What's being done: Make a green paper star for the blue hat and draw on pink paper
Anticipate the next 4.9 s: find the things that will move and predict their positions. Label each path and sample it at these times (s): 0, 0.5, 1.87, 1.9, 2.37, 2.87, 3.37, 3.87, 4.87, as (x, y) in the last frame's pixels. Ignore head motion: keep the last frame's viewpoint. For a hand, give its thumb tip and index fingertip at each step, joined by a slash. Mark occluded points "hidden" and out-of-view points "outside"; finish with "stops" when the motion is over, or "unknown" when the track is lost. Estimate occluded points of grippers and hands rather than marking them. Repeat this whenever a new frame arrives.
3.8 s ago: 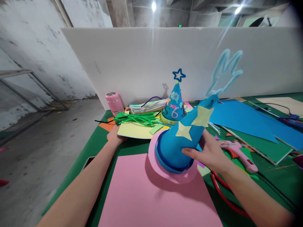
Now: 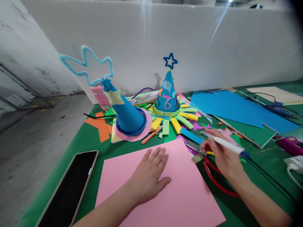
white marker: (226, 144) (228, 163) (183, 149) (184, 149) (214, 135) (204, 171) (197, 197) (188, 143) (186, 146)
clear marker cap: (204, 134) (231, 145) (166, 160) (165, 161) (166, 162) (176, 177) (165, 192) (177, 179) (176, 179)
large pink paper sheet: (154, 186) (155, 187) (154, 193) (154, 193) (154, 193) (157, 189) (139, 199) (139, 193) (139, 193)
red-handled scissors: (209, 165) (214, 155) (218, 158) stops
left hand: (170, 179)/(171, 157) (169, 180)/(170, 158) (167, 165)/(164, 170) (168, 165)/(164, 169) (157, 167)/(156, 170) (173, 180)/(174, 176) (157, 195)/(163, 189) (174, 182)/(175, 176) (171, 183)/(173, 178)
right hand: (209, 140)/(205, 134) (217, 159)/(217, 149) (176, 147)/(172, 156) (177, 147)/(174, 156) (218, 130)/(217, 145) (200, 167)/(190, 154) (199, 194)/(182, 178) (179, 142)/(175, 144) (178, 146)/(178, 150)

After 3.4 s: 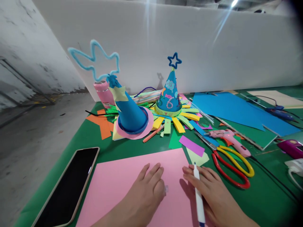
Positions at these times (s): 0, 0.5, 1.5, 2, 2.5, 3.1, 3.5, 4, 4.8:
white marker: (199, 195) (190, 142) (188, 145) (184, 145) (182, 146) stops
clear marker cap: (166, 190) (178, 177) (177, 177) (176, 177) (176, 177) (175, 174) hidden hidden hidden
large pink paper sheet: (140, 197) (141, 191) stops
left hand: (158, 193)/(164, 187) (176, 180)/(177, 174) (173, 181)/(175, 177) (172, 182)/(174, 177) (171, 181)/(173, 178) (168, 178)/(174, 174) (165, 180)/(172, 180) (165, 181)/(171, 181) (164, 183)/(171, 178)
right hand: (200, 193)/(184, 176) (181, 141)/(177, 143) (180, 145)/(180, 149) (176, 147)/(177, 150) (174, 148)/(175, 152) stops

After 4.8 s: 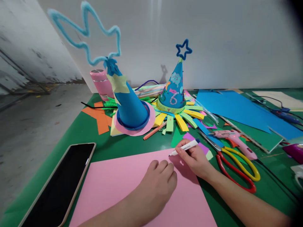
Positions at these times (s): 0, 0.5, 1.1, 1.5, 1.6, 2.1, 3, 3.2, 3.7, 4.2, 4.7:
right hand: (177, 149)/(178, 153) (178, 149)/(178, 151) (176, 145)/(179, 149) (175, 145)/(178, 150) (175, 145)/(178, 150) (176, 145)/(178, 150) (175, 146)/(178, 150) (175, 146)/(178, 150) (177, 143)/(180, 148) (176, 144)/(179, 149) (176, 145)/(179, 149)

